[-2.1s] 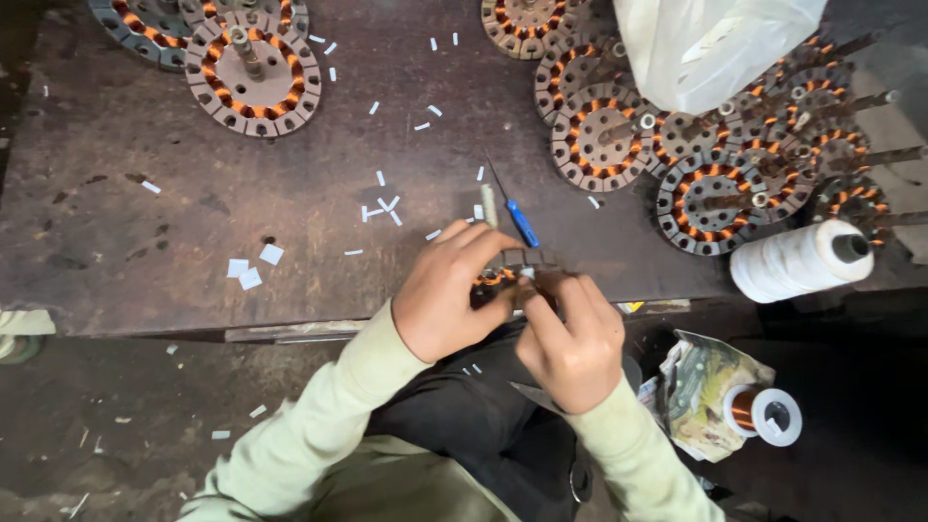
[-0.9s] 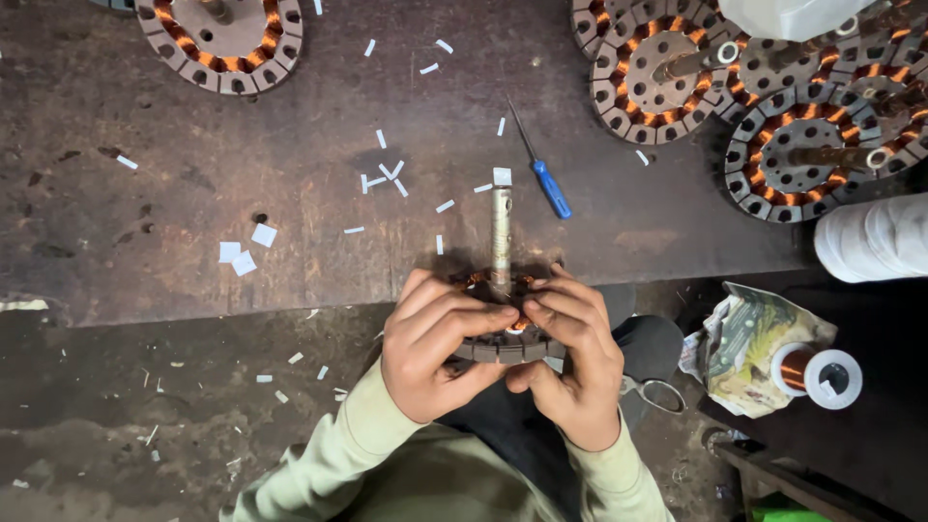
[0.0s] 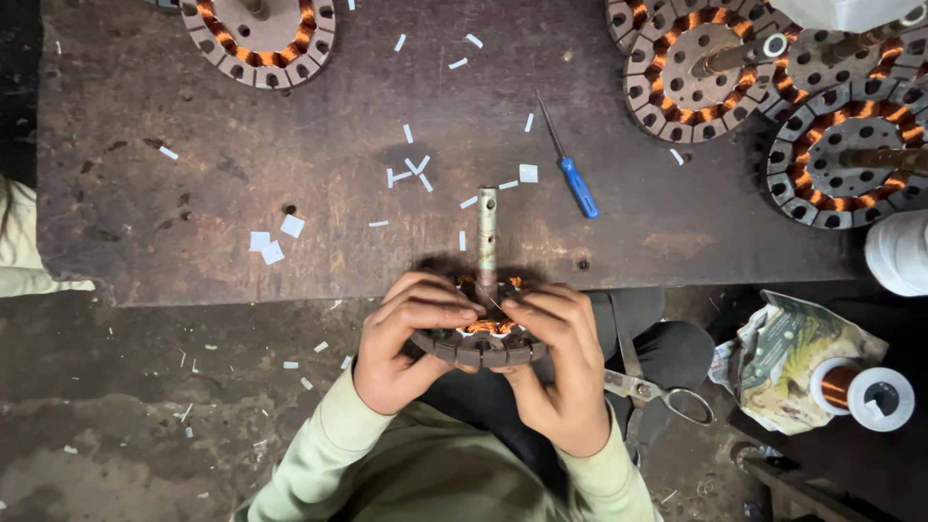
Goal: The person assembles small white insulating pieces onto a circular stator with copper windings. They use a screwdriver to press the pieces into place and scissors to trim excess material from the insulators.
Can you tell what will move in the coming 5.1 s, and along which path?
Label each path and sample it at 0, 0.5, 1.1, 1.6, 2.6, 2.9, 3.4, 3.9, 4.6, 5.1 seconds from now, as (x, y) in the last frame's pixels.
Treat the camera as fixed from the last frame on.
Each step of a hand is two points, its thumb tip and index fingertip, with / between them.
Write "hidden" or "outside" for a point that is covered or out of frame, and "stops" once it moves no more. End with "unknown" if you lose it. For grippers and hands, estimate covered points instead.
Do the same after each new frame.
copper-wound stator with metal shaft: (486, 320) (491, 320) (499, 305) (497, 294) (500, 343) (470, 370) (474, 356) (475, 346) (444, 312) (444, 312)
small white insulating square: (291, 226) (291, 226) (291, 226) (291, 226) (291, 226) (291, 226) (291, 226) (291, 226) (343, 213) (467, 202)
left hand: (478, 367)/(465, 317) (483, 355)/(492, 321) (500, 338)/(508, 310) (495, 332)/(504, 297) (485, 320)/(472, 283) (463, 379)/(450, 335) (461, 375)/(469, 330) (452, 349)/(445, 306) (304, 297)/(300, 282) (405, 266)/(418, 244)
right hand: (489, 351)/(514, 303) (499, 356)/(517, 308) (506, 335)/(525, 301) (513, 330)/(527, 289) (561, 415)/(576, 361) (512, 408)/(535, 360) (503, 396)/(504, 380) (493, 370)/(488, 346) (473, 387)/(451, 363) (445, 332)/(410, 317)

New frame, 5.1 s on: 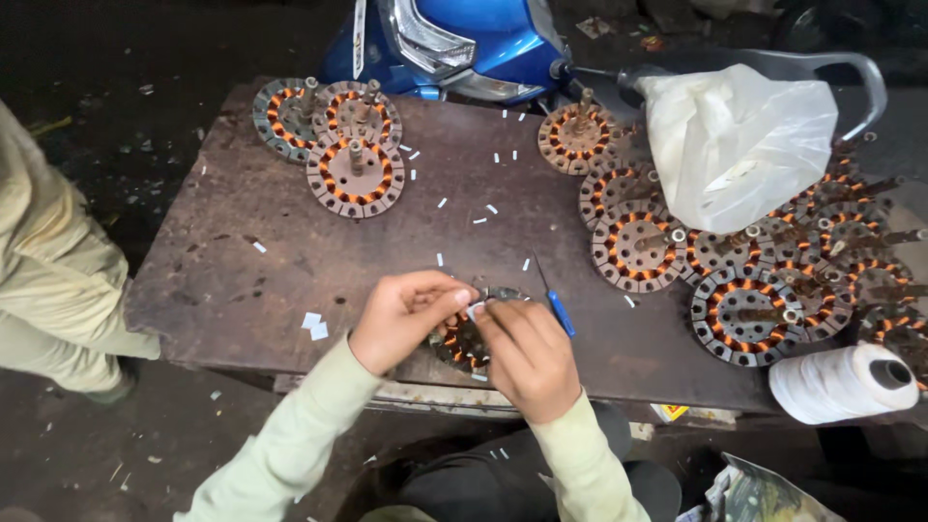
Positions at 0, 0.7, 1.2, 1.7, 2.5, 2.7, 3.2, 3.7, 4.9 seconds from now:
copper-wound stator with metal shaft: (478, 331) (492, 339) (496, 358) (485, 350) (470, 366) (476, 367) (480, 352) (476, 335) (494, 326)
small white insulating square: (474, 309) (507, 357) (509, 385) (517, 375) (515, 392) (508, 401) (504, 426) (501, 451) hidden
left hand: (464, 298)/(471, 289) (490, 353)/(494, 321) (496, 376)/(499, 343) (487, 369)/(490, 336) (491, 394)/(482, 351) (490, 396)/(481, 353) (480, 401)/(483, 350) (476, 391)/(478, 341) (406, 308)/(392, 276)
right hand: (497, 333)/(483, 306) (544, 367)/(531, 350) (537, 386)/(529, 374) (514, 400)/(502, 365) (483, 398)/(527, 349) (482, 399)/(518, 340) (492, 397)/(515, 360) (490, 379)/(509, 348) (481, 351)/(529, 307)

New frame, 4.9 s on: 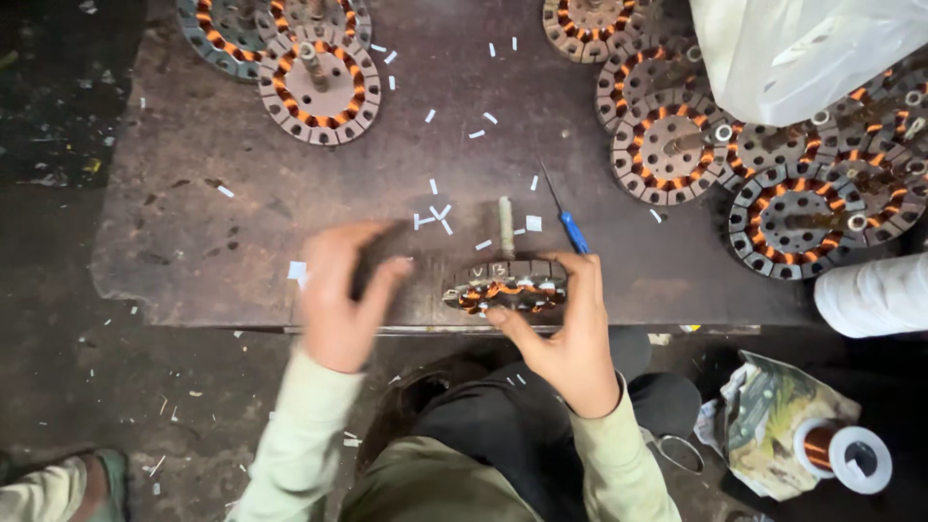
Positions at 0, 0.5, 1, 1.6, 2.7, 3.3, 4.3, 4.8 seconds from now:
copper-wound stator with metal shaft: (506, 286) (549, 285) (551, 292) (551, 292) (568, 301) (583, 353) (568, 334) (549, 341)
small white insulating square: hidden (320, 273) (321, 260) (502, 273) (602, 250) (594, 287) (589, 284) (615, 303)
left hand: (404, 265)/(383, 230) (320, 298)/(312, 276) (313, 274)/(312, 266) (479, 270)/(478, 253) (542, 284)/(529, 260) (541, 316)/(544, 302) (521, 305)/(516, 299) (505, 297)/(530, 283)
right hand: (494, 307)/(546, 254) (551, 271)/(585, 227) (554, 300)/(582, 272) (520, 297)/(518, 288) (633, 286)/(644, 272) (633, 347)/(644, 333) (625, 336)/(636, 322) (652, 361)/(664, 349)

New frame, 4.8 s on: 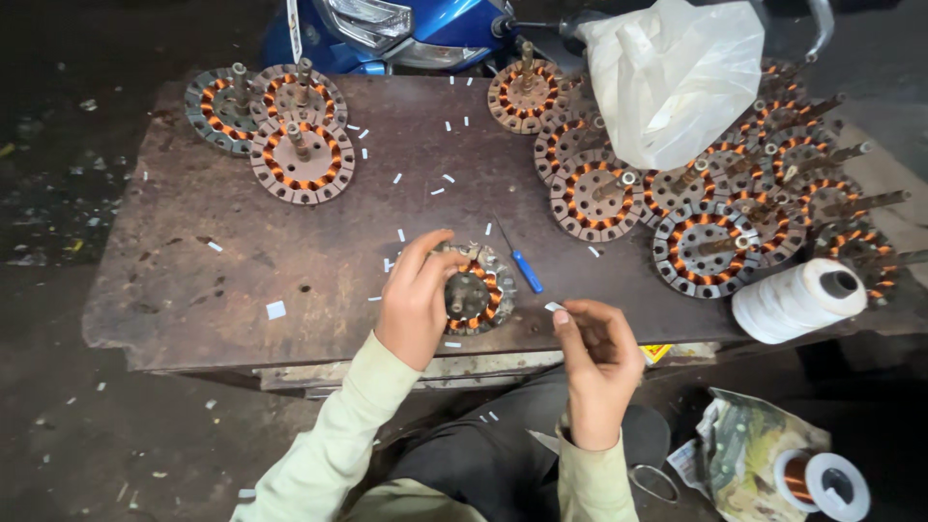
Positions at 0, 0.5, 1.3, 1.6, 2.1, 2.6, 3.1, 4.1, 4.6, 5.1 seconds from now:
copper-wound stator with metal shaft: (467, 290) (471, 263) (488, 206) (502, 192) (500, 181) (497, 172) (480, 177) (430, 242) (411, 246) (412, 248)
small white insulating square: (554, 307) (533, 291) (530, 244) (541, 215) (517, 194) (510, 188) (489, 205) (453, 260) (443, 259) (443, 262)
left hand: (439, 273)/(456, 257) (446, 251)/(449, 236) (466, 214)/(473, 201) (474, 202)/(483, 189) (490, 198)/(484, 165) (490, 192)/(489, 177) (471, 212)/(473, 198) (432, 275)/(437, 261) (431, 272)/(409, 255) (435, 275)/(432, 246)
right hand: (560, 317)/(568, 307) (539, 302)/(546, 290) (536, 252)/(544, 243) (549, 221)/(559, 214) (528, 213)/(527, 193) (523, 207)/(519, 191) (505, 221)/(503, 208) (469, 294)/(455, 262) (460, 280)/(445, 264) (464, 269)/(455, 266)

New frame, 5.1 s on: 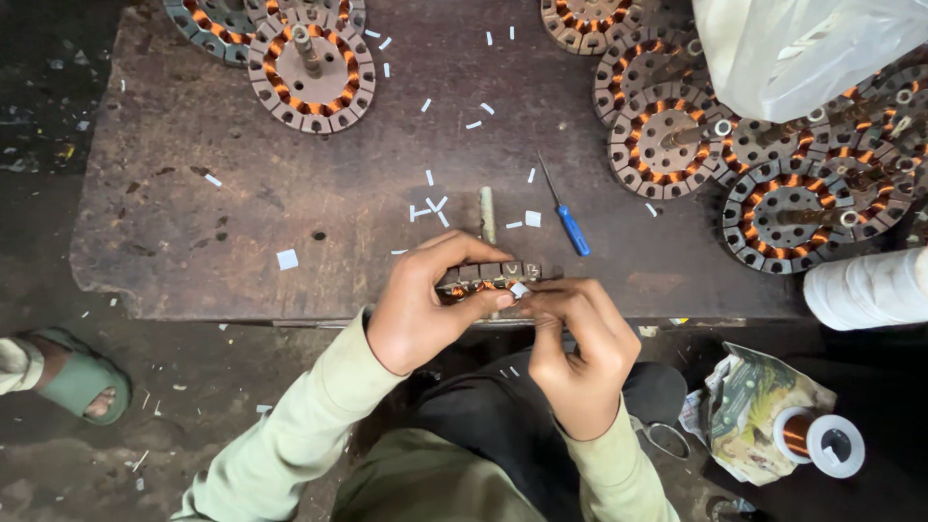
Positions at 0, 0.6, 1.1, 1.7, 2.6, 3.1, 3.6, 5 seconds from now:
copper-wound stator with metal shaft: (487, 280) (502, 314) (474, 290) (444, 267) (451, 269) (450, 298) (473, 303) (492, 284)
blue-handled screwdriver: (561, 212) (561, 212) (561, 212) (561, 212) (561, 212) (561, 212) (561, 212) (692, 318)
small white insulating square: (519, 290) (534, 322) (505, 295) (473, 269) hidden hidden (484, 309) hidden
left hand: (505, 301)/(503, 263) (520, 332)/(521, 294) (487, 305)/(492, 269) (458, 285)/(457, 246) (466, 294)/(460, 249) (462, 318)/(450, 278) (469, 332)/(467, 288) (503, 303)/(500, 259)
right hand: (545, 300)/(536, 300) (561, 354)/(541, 336) (534, 327)/(511, 303) (498, 299)/(476, 279) (502, 298)/(488, 284) (455, 322)/(483, 273) (473, 338)/(505, 291) (795, 342)/(745, 318)

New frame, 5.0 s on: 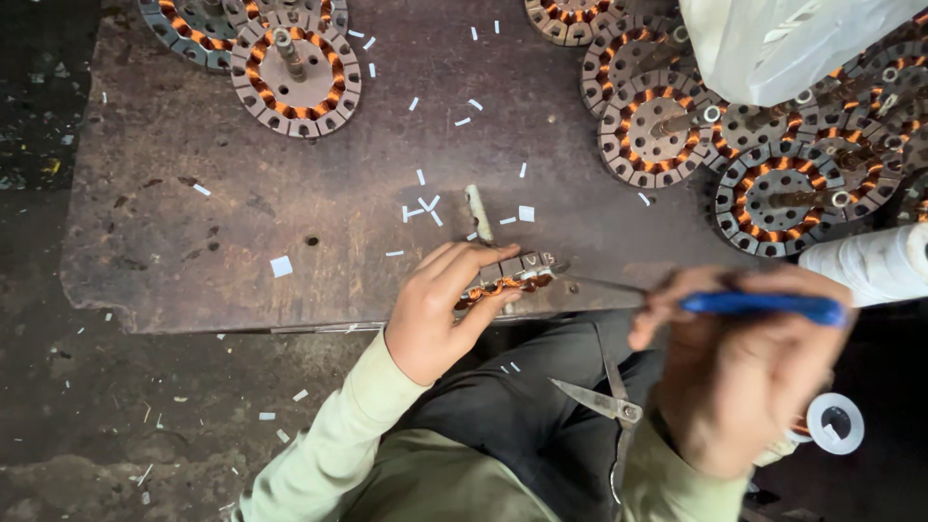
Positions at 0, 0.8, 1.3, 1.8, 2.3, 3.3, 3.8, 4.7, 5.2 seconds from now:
copper-wound stator with metal shaft: (500, 277) (497, 274) (503, 267) (504, 271) (507, 293) (539, 288) (541, 293) (544, 290) (536, 291)
blue-handled screwdriver: (693, 302) (606, 250) (580, 330) (578, 345) (590, 342) (638, 309) (623, 268) (633, 293) (627, 280)
left hand: (512, 295)/(508, 253) (508, 295)/(509, 252) (510, 287)/(509, 243) (511, 288)/(510, 248) (516, 314)/(515, 271) (552, 302)/(533, 274) (560, 313)/(534, 282) (563, 312)/(535, 278) (552, 314)/(526, 278)
right hand: (799, 318)/(749, 298) (621, 224)/(647, 215) (613, 311)/(646, 318) (612, 319)/(640, 326) (633, 350)/(651, 353) (676, 318)/(701, 316) (645, 261)/(669, 260) (666, 294)/(692, 296) (657, 272)/(675, 274)

